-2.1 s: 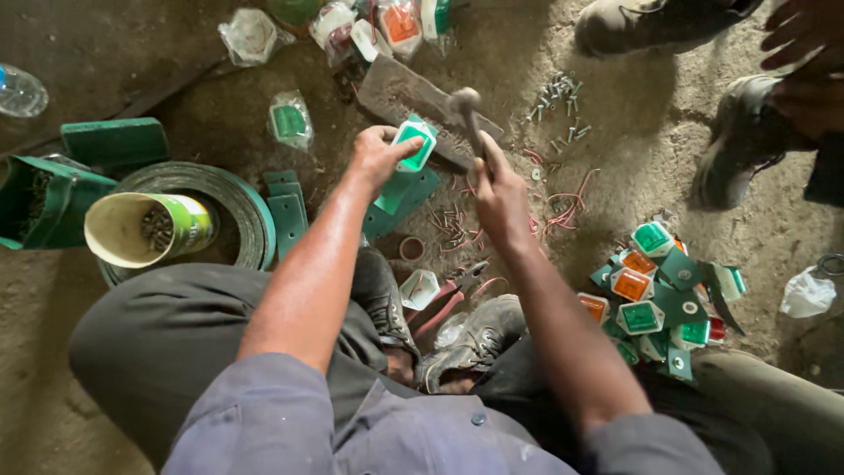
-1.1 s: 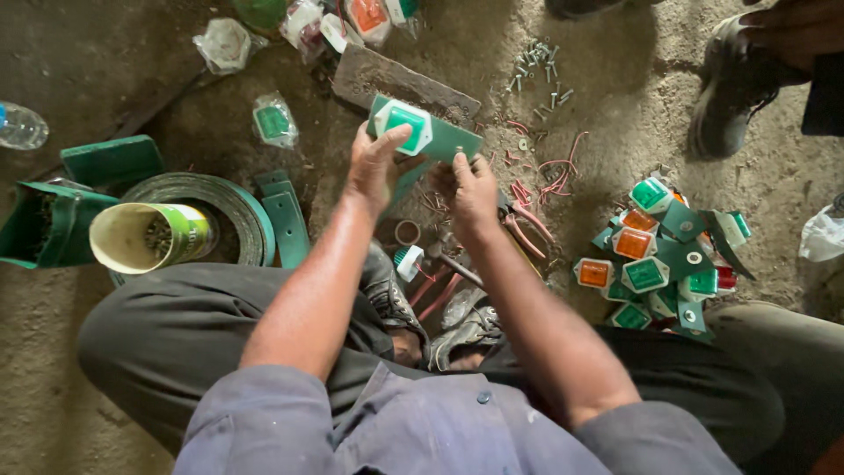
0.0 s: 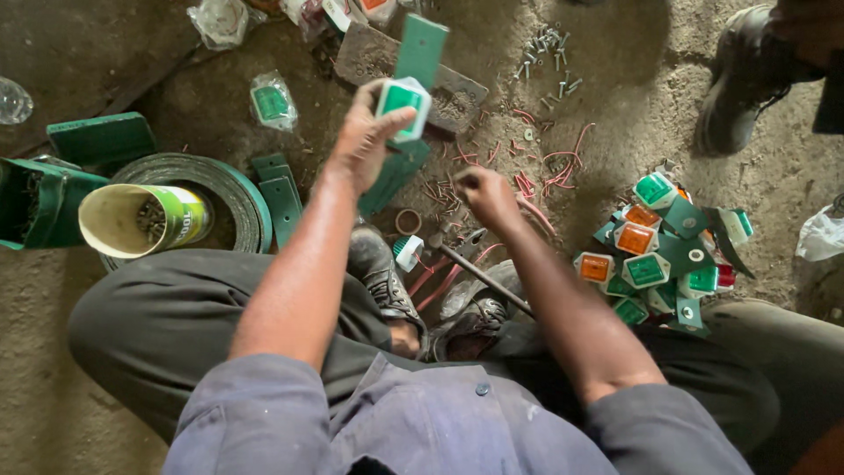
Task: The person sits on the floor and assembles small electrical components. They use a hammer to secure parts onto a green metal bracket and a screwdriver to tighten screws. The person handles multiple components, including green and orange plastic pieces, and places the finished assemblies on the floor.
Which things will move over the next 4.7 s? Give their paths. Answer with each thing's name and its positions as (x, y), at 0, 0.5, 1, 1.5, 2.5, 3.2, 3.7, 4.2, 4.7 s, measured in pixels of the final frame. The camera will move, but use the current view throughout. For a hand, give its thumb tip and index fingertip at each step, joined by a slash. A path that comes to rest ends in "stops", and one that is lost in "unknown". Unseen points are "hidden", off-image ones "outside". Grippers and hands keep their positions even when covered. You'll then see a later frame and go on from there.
ball-peen hammer: (477, 274) (477, 274) (477, 274) (477, 274) (477, 274) (477, 274) (451, 231) (439, 92) (421, 77)
green marker light on green bracket: (405, 100) (400, 110) stops
left hand: (410, 117)/(394, 81) (404, 114)/(392, 101) (406, 124)/(391, 109) (406, 123)/(390, 112) (412, 133)/(385, 107) (405, 121)/(384, 113) stops
right hand: (457, 187)/(453, 179) (466, 222)/(468, 218) (443, 118)/(440, 109) (413, 102)/(409, 93) (410, 103)/(408, 93) (437, 100)/(438, 92) (468, 252)/(476, 252) (456, 129)/(452, 122) (444, 111)/(444, 89)

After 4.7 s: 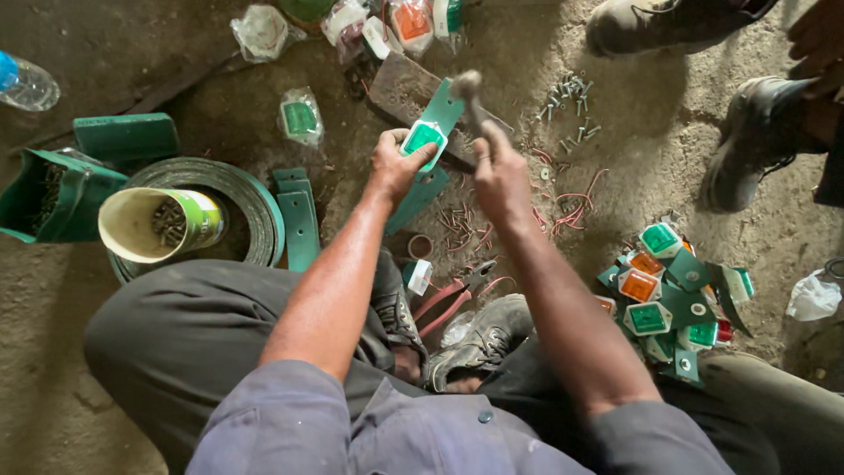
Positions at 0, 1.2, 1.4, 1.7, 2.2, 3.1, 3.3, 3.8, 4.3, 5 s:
ball-peen hammer: (473, 116) (482, 123) (472, 131) (510, 227) (469, 298) (489, 303) stops
green marker light on green bracket: (427, 136) (424, 134) (428, 134) (441, 142) (465, 238) (457, 246) stops
green and white hexagonal marker light: (418, 276) (418, 276) (418, 276) (418, 276) (418, 276) (437, 248) (426, 229) (427, 118) (390, 140) (460, 218)
flat green bracket strip with holes: (419, 194) (419, 194) (419, 194) (419, 194) (419, 194) (419, 194) (419, 194) (422, 164) (460, 148) (530, 173)
left hand: (434, 145)/(413, 134) (429, 142)/(409, 129) (433, 141)/(411, 128) (444, 154)/(425, 133) (461, 249)/(450, 215) (458, 235)/(473, 224) (441, 218)/(445, 208) (412, 97)/(415, 88) (410, 91)/(412, 88) (484, 189)/(474, 183)
right hand: (479, 142)/(481, 120) (478, 149)/(483, 124) (474, 159)/(478, 142) (505, 242)/(507, 228) (478, 298)/(481, 291) (458, 237)/(452, 238) (447, 212)/(445, 210) (407, 191)/(387, 170) (463, 155)/(446, 144) (542, 170)/(494, 165)

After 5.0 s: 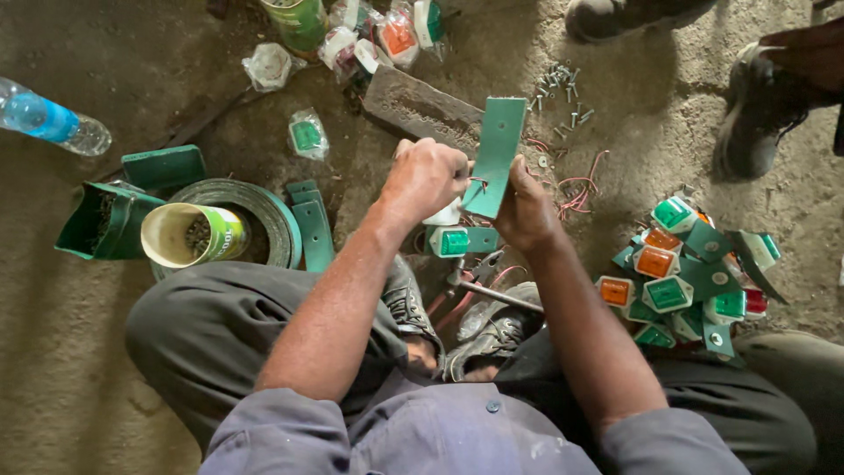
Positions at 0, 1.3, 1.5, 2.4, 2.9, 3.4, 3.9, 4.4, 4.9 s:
green and white hexagonal marker light: (446, 211) hidden hidden (478, 206) (504, 194) (462, 168) (475, 187) (481, 176) (483, 171)
flat green bracket strip with holes: (496, 157) (487, 158) (489, 148) (486, 167) (504, 169) (458, 201) (455, 212) (460, 210) (461, 207)
left hand: (469, 184)/(459, 179) (467, 184)/(469, 184) (468, 179)/(475, 165) (481, 175)/(477, 154) (510, 221)/(511, 163) (467, 166)/(467, 138) (487, 192)/(483, 152) (489, 179)/(490, 156) (494, 181)/(497, 145)
right hand: (522, 156)/(476, 160) (498, 171)/(483, 163) (490, 168)/(485, 156) (513, 157)/(509, 159) (548, 147)/(539, 148) (498, 175)/(504, 158) (457, 227)/(487, 150) (461, 211)/(501, 139) (466, 206)/(505, 130)

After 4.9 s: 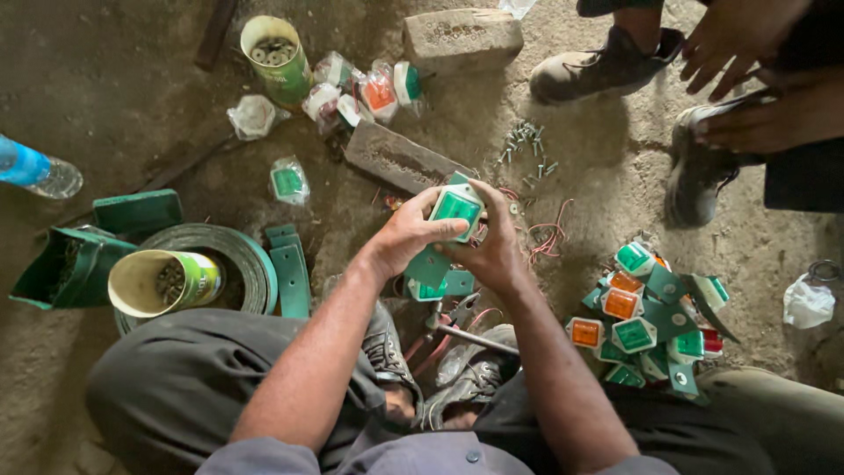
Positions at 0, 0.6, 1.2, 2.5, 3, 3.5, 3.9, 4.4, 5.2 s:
ball-peen hammer: (470, 336) (470, 336) (470, 336) (470, 336) (470, 336) (470, 336) (457, 330) (462, 248) (434, 156)
green and white hexagonal marker light: (456, 214) (459, 211) (396, 187) (399, 194) stops
flat green bracket strip with holes: (438, 247) (438, 243) (389, 216) (387, 221) stops
left hand: (466, 223)/(467, 191) (464, 226)/(457, 191) (405, 194)/(393, 172) (405, 198)/(394, 184) stops
right hand: (441, 246)/(475, 178) (440, 245)/(477, 180) (481, 241)/(483, 233) (452, 208)/(451, 197) (414, 175)/(410, 166) (417, 178)/(412, 163) (455, 340)/(464, 326) (466, 274)/(462, 260) (445, 171)/(444, 147)

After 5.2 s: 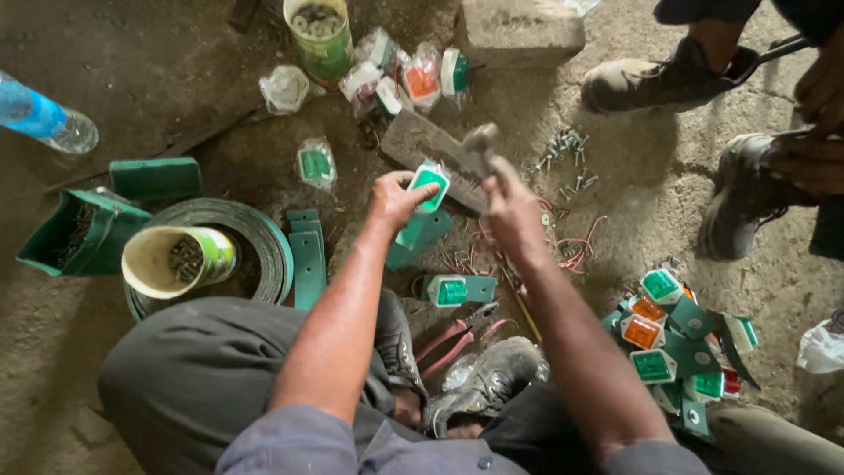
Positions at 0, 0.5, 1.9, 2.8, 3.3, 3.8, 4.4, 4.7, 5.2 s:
ball-peen hammer: (488, 164) (491, 141) (496, 144) (438, 347) (462, 350) stops
green and white hexagonal marker light: (429, 186) (428, 185) (427, 185) (417, 184) (454, 204) (465, 205) (421, 179) stops
flat green bracket strip with holes: (415, 219) (416, 218) (415, 217) (437, 207) (487, 209) (501, 190) (439, 158) stops
left hand: (434, 187)/(419, 179) (435, 187)/(419, 176) (435, 186)/(421, 178) (421, 180)/(415, 163) (454, 212)/(452, 185) (460, 209)/(470, 191) (429, 178)/(410, 171) (432, 185)/(417, 168) (433, 181)/(417, 165)
right hand: (487, 175)/(489, 148) (493, 171)/(495, 136) (484, 182)/(494, 148) (443, 336)/(449, 328) (504, 210)/(496, 204) (471, 231)/(463, 229) (475, 255)/(473, 244) (464, 251)/(463, 249) (461, 223)/(459, 212)

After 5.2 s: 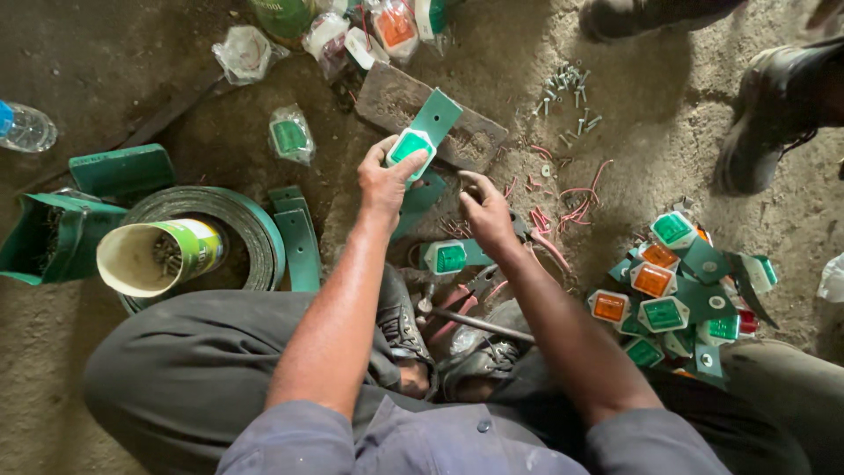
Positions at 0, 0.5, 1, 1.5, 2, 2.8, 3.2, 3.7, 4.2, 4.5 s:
ball-peen hammer: (470, 321) (470, 321) (470, 321) (453, 316) (474, 237) (474, 118) (469, 127) (491, 108) (452, 155) (493, 201)
right hand: (461, 195)/(458, 183) (435, 137)/(437, 126) (437, 144)/(428, 129) (462, 316)/(462, 303) (476, 253)/(475, 243) (477, 138)/(481, 106) (470, 149)/(474, 119) (482, 144)/(490, 111) (469, 161)/(473, 132) (485, 220)/(485, 198)

